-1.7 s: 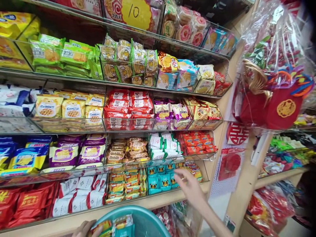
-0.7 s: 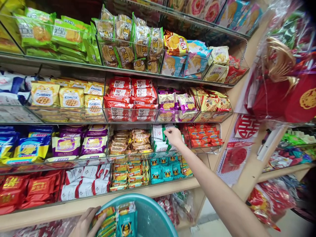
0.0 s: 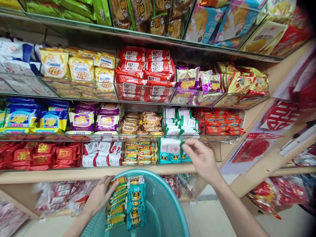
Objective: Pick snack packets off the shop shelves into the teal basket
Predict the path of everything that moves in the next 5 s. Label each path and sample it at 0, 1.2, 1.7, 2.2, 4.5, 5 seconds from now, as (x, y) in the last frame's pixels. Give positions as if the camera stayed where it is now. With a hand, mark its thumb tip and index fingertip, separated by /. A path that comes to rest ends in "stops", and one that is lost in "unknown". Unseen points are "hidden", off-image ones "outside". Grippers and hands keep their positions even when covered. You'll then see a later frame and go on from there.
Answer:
teal plastic basket: (138, 211) (134, 228) (135, 229) (139, 211) hidden hidden
white and green snack packet: (172, 145) (153, 212) stops
right hand: (184, 146)/(181, 146) (147, 201)/(149, 199) (162, 214)/(152, 206) (154, 217)/(149, 204) unknown

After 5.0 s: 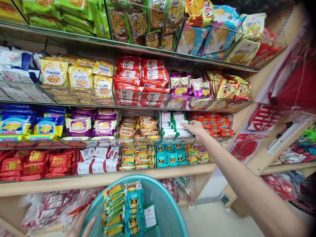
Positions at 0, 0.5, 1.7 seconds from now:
white and green snack packet: (180, 120) (180, 121) (152, 215)
right hand: (181, 124)/(187, 125) (180, 122)/(188, 124) (153, 218)/(149, 208)

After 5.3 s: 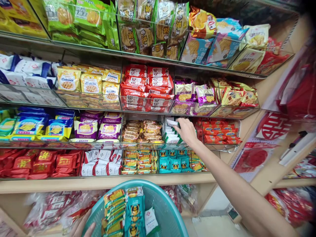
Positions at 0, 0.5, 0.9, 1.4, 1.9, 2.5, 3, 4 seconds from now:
teal plastic basket: hidden (138, 231) (137, 236) stops
white and green snack packet: (173, 123) (179, 152) (161, 218) (152, 217) (151, 217) (149, 220) (149, 220) (151, 217)
right hand: (175, 125)/(176, 123) (181, 157)/(182, 152) (164, 224)/(161, 213) (154, 222)/(150, 211) (152, 218)/(147, 205) (152, 236)/(147, 203) outside/(146, 204) outside/(147, 199)

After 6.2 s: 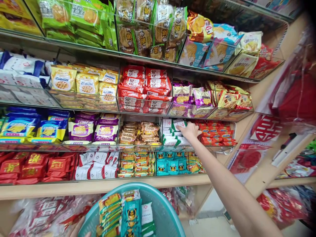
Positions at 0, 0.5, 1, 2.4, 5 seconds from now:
teal plastic basket: hidden hidden (134, 232) outside hidden
white and green snack packet: (179, 124) (178, 125) (165, 155) (148, 208) (149, 205)
right hand: (178, 126)/(185, 126) (178, 125)/(182, 125) (168, 161)/(170, 155) (150, 209)/(145, 198) (169, 124)/(171, 120)

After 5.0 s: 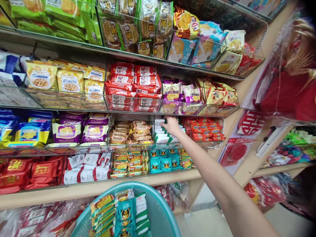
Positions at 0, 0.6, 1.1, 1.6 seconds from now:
white and green snack packet: (160, 123) (164, 124) (164, 174) (146, 207)
right hand: (162, 123)/(164, 119) (167, 125)/(167, 123) (168, 174)/(168, 172) (145, 210)/(151, 200)

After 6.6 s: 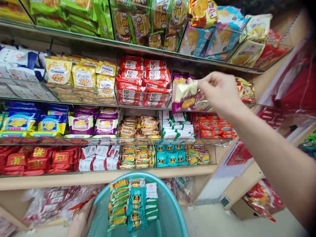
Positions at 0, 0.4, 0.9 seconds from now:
teal plastic basket: hidden (134, 229) (133, 236)
purple and cream cracker packet: (185, 96) (136, 209) outside
right hand: (199, 87)/(200, 90) (148, 201)/(146, 207) (129, 232)/outside

